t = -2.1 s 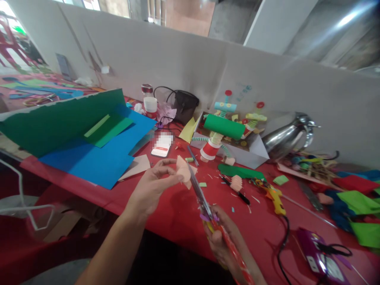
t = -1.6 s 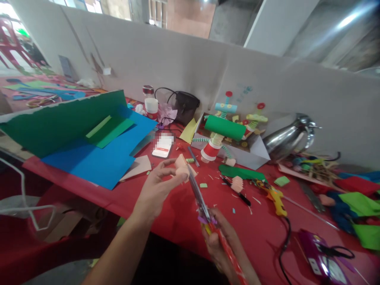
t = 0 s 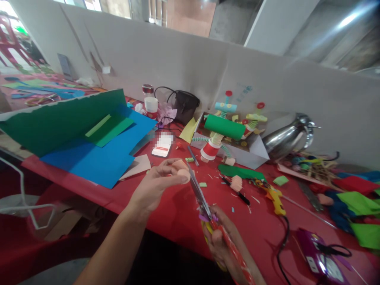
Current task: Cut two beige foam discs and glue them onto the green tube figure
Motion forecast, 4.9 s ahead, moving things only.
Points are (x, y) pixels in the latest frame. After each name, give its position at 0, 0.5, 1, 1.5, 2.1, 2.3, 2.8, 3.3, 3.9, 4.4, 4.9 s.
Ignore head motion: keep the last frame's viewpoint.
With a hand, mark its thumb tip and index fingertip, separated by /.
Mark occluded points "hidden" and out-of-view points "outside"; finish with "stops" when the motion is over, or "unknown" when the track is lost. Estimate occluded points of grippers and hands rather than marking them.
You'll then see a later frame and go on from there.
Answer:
scissors with red and yellow handles: hidden hidden (216, 205) (229, 206) (240, 208) stops
beige foam sheet with round cutout: (185, 169) (184, 168) (187, 178) (187, 178) (200, 177) (204, 175) (206, 181) (202, 183) (195, 191) (191, 202) (200, 196)
beige foam disc: (183, 173) (183, 171) (184, 170) (182, 166) (181, 165) (174, 162) (179, 165) (177, 167) (177, 170) stops
left hand: (189, 176)/(184, 179) (185, 173)/(180, 177) (187, 171)/(184, 176) (184, 169)/(182, 170) (184, 170)/(182, 170) (176, 166)/(173, 166) (173, 165)/(177, 160) (171, 167)/(177, 161) (191, 187)/(190, 177) (188, 193)/(185, 196) (175, 170)/(175, 168)

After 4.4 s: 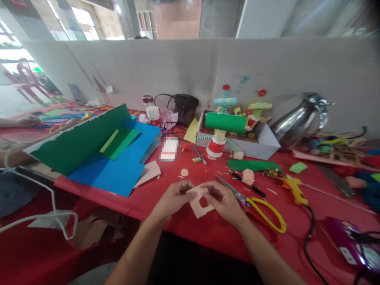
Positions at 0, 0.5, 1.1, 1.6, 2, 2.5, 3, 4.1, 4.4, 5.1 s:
beige foam sheet with round cutout: (200, 201) (210, 194) (216, 187) (216, 186) (213, 187) (205, 187) (205, 187) (207, 186) (208, 177) (218, 176)
beige foam disc: (185, 173) (186, 173) hidden hidden hidden (193, 191) (193, 191) hidden hidden hidden
left hand: (198, 193)/(196, 196) (184, 172)/(184, 170) (209, 187)/(204, 184) (208, 186)/(204, 185) (206, 189)/(205, 185) (152, 149)/(155, 150) (150, 153)/(149, 144) (197, 189)/(198, 191) (204, 183)/(199, 182) (205, 178)/(204, 178)
right hand: (205, 193)/(201, 188) (209, 189)/(209, 178) (212, 184)/(212, 176) (212, 189)/(213, 175) (211, 190)/(210, 177) (207, 184)/(206, 173) (212, 186)/(209, 182) (209, 193)/(208, 192) (214, 182)/(219, 180) (214, 182)/(214, 183)

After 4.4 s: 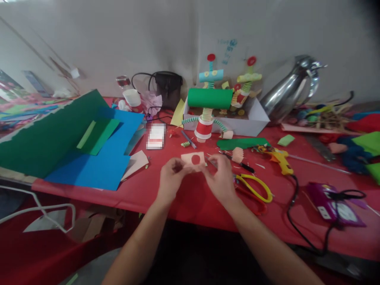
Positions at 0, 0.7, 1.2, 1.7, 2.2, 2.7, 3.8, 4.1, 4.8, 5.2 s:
scissors with red and yellow handles: (236, 179) (236, 179) (236, 179) (231, 186) (201, 195) (202, 195) (210, 197) (212, 197) (218, 200) (217, 201)
beige foam sheet with round cutout: (194, 162) (203, 159) (200, 159) (184, 151) (180, 151) (184, 156) (188, 159) (189, 161) (192, 168) (192, 170)
left hand: (191, 167)/(186, 167) (191, 163)/(191, 163) (195, 165)/(192, 167) (182, 157)/(179, 161) (178, 159)/(176, 162) (183, 162)/(180, 165) (185, 164)/(181, 166) (184, 164)/(178, 168) (178, 170)/(181, 171) (178, 171)/(180, 174)
right hand: (202, 165)/(207, 163) (201, 165)/(202, 166) (204, 168)/(203, 169) (238, 202)/(233, 181) (210, 224)/(202, 190) (208, 216)/(201, 192) (221, 213)/(212, 199) (226, 219)/(212, 196) (224, 217)/(214, 197) (222, 221)/(214, 200)

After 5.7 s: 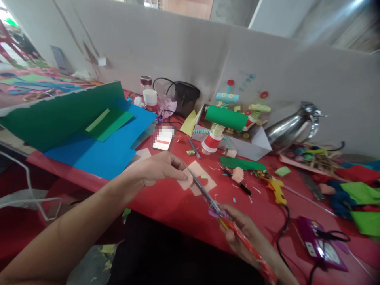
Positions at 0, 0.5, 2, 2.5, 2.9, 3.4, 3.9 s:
scissors with red and yellow handles: (218, 211) (209, 173) hidden hidden (206, 206) (210, 209) (207, 177)
beige foam sheet with round cutout: (201, 180) (187, 193) stops
beige foam disc: (186, 180) (190, 184) (178, 171) (178, 173) (178, 176) (175, 181) (187, 189)
beige foam disc: hidden (190, 184) (179, 169) (179, 172) (178, 175) (175, 180) (187, 189)
left hand: (187, 178)/(187, 178) (188, 184)/(187, 185) (182, 172)/(178, 174) (182, 175)/(175, 176) (180, 178)/(175, 177) (174, 182)/(172, 182) (186, 193)/(186, 192)
right hand: (219, 230)/(210, 211) (193, 191)/(204, 175) unknown

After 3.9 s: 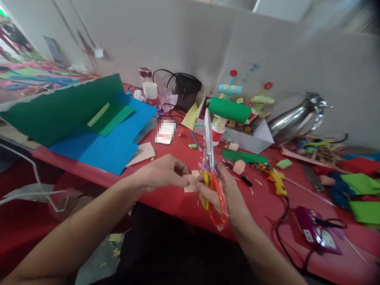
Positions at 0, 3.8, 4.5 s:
scissors with red and yellow handles: (210, 168) (215, 204) (221, 198)
beige foam disc: (191, 180) (184, 175) (183, 174)
beige foam disc: (191, 180) (184, 175) (183, 174)
left hand: (189, 184)/(189, 183) (186, 178)/(183, 176) (185, 175)/(184, 172)
right hand: (192, 184)/(202, 171) (220, 210)/(217, 218) (222, 205)/(221, 207)

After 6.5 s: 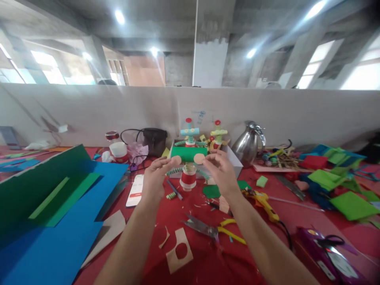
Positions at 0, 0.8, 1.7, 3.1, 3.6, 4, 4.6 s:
beige foam sheet with round cutout: (179, 252) (179, 252) (179, 252) (179, 252) (179, 257) (139, 243) (139, 243)
beige foam disc: (176, 161) (182, 154) (183, 154) (159, 214) stops
beige foam disc: (199, 158) (196, 155) (197, 154) (200, 161) (216, 242) (199, 257) (192, 205)
left hand: (176, 161)/(172, 162) (183, 154)/(180, 154) (182, 154)/(177, 147) (159, 216)/(160, 210) (169, 272)/(179, 254) (193, 258)/(195, 253) (195, 205)/(193, 201)
right hand: (204, 160)/(204, 161) (200, 156)/(199, 158) (201, 155)/(203, 156) (203, 162)/(207, 162) (220, 243)/(222, 245) (215, 274)/(203, 273) (228, 211)/(226, 209)

